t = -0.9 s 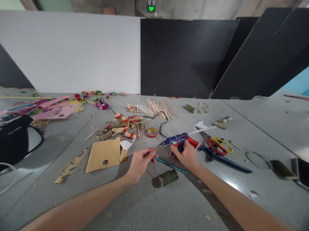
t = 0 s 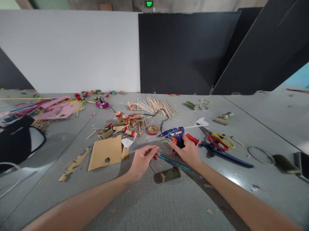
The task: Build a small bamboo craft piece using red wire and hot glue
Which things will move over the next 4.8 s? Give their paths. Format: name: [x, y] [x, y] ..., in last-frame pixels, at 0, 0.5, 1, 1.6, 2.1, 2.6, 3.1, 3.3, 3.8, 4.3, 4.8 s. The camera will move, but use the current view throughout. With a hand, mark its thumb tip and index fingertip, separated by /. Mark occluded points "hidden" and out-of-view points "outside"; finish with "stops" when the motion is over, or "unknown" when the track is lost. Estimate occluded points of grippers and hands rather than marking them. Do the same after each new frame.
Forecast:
blue hot glue gun: [175, 133] [174, 136] [173, 136] [172, 139] [176, 138] [179, 139] [177, 138] [176, 138] stops
left hand: [157, 148]/[159, 149] [155, 147]/[156, 150] [155, 147]/[156, 151] [162, 154]/[163, 161] [161, 153]/[162, 159] [157, 147]/[158, 152] [154, 145]/[155, 148] stops
right hand: [170, 142]/[178, 144] [171, 143]/[178, 144] [172, 143]/[178, 146] [163, 152]/[165, 149] [165, 147]/[167, 148] [171, 145]/[178, 147] [175, 143]/[176, 135] [175, 143]/[175, 135] [174, 143]/[175, 136] [174, 143]/[176, 140] [174, 143]/[176, 140]

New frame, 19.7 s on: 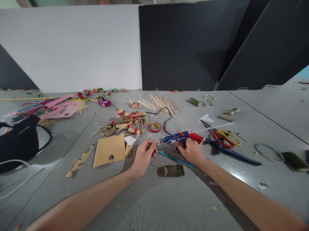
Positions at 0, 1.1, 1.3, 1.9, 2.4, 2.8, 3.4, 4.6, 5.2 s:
blue hot glue gun: [177, 137] [177, 137] [177, 137] [177, 138] [177, 138] [177, 138] [177, 137] [179, 139] [177, 144]

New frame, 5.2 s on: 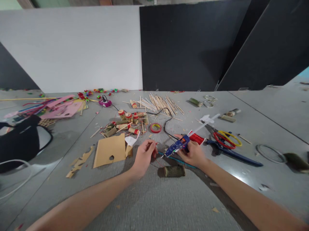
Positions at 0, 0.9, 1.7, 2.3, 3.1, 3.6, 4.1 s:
blue hot glue gun: [178, 145] [177, 146] [185, 127] [189, 123] [183, 126] stops
thin red wire: [156, 150] [156, 151] [155, 150] [155, 151] [155, 151] [163, 151] [164, 151]
short green bamboo tube: [174, 171] [174, 171] [175, 168] stops
left hand: [156, 142]/[157, 146] [156, 143]/[156, 147] [155, 143]/[156, 146] [155, 143]/[156, 146] [155, 143]/[156, 147] [161, 148]/[161, 151] [164, 150]/[165, 153]
right hand: [177, 148]/[174, 139] [176, 149]/[178, 144] [185, 132]/[187, 127] [187, 128]/[196, 124] [188, 131]/[188, 128] [172, 149]/[170, 150] [169, 151]/[169, 152]

